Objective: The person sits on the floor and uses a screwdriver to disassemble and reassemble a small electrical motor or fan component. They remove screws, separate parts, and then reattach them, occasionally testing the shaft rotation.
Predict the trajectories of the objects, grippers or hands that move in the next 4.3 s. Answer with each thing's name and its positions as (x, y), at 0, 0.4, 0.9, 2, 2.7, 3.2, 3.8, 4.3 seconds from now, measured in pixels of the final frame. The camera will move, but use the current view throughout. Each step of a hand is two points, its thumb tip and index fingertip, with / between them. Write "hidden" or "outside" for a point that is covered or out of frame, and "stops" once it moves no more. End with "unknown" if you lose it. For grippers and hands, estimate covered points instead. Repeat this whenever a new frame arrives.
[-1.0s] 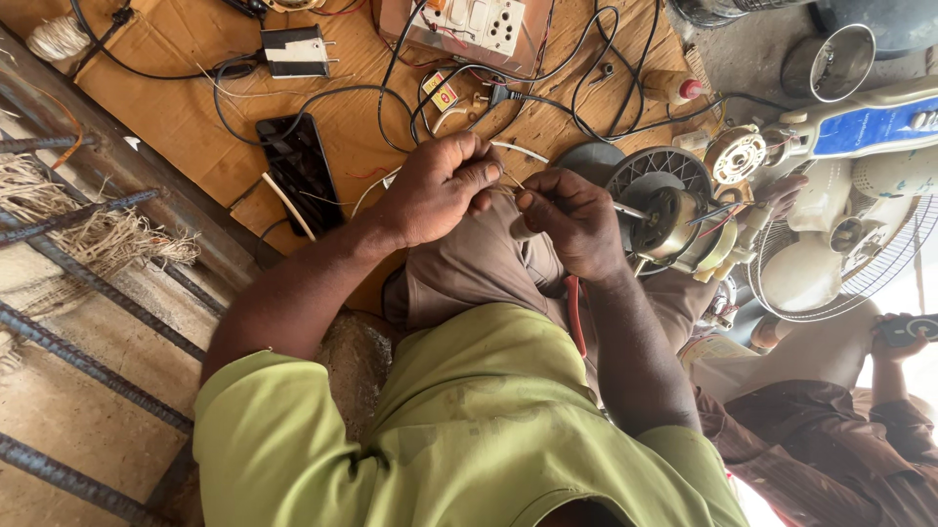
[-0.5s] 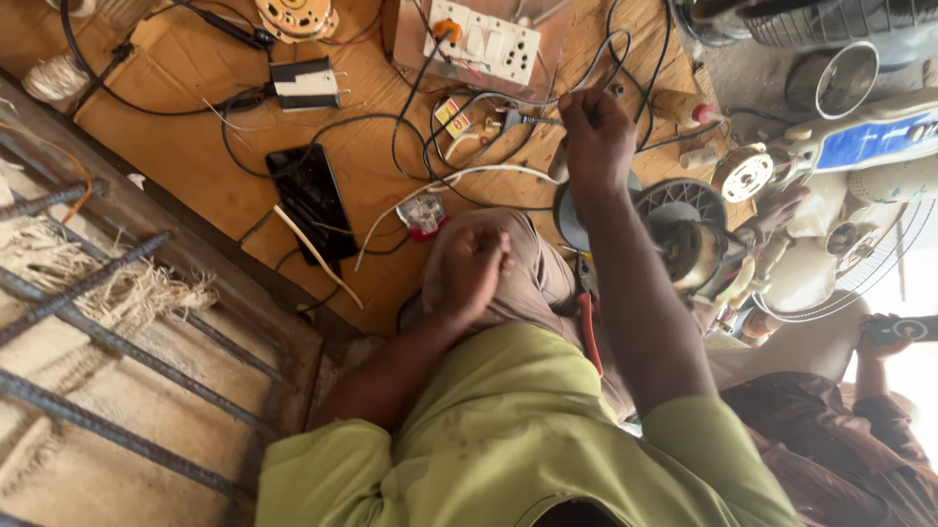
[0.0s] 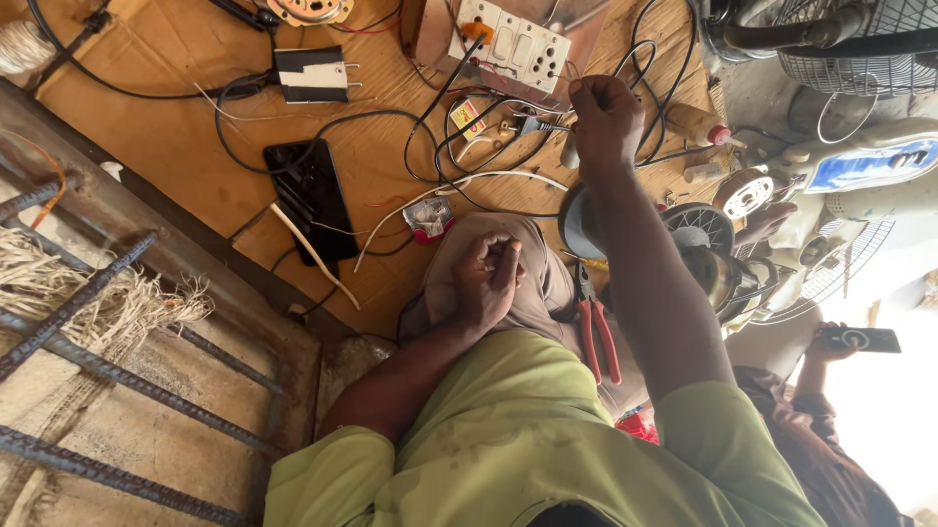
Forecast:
thin electrical lead wire: (572, 76) (559, 70) (546, 69) (539, 67) (535, 67) (541, 67) (547, 66) (553, 51)
left hand: (517, 247)/(514, 242) (520, 246)/(516, 242) (520, 246)/(515, 241) (522, 246)/(516, 240) (522, 246)/(516, 238) (524, 245)/(519, 239) (528, 236)/(524, 234) (212, 71)/(131, 76)
right hand: (575, 82)/(576, 88) (556, 78)/(561, 74) (551, 75)/(553, 71) (553, 69)/(550, 63) (549, 68)/(548, 66) (561, 67)/(554, 65) (562, 68)/(560, 61) (562, 59)/(561, 53)

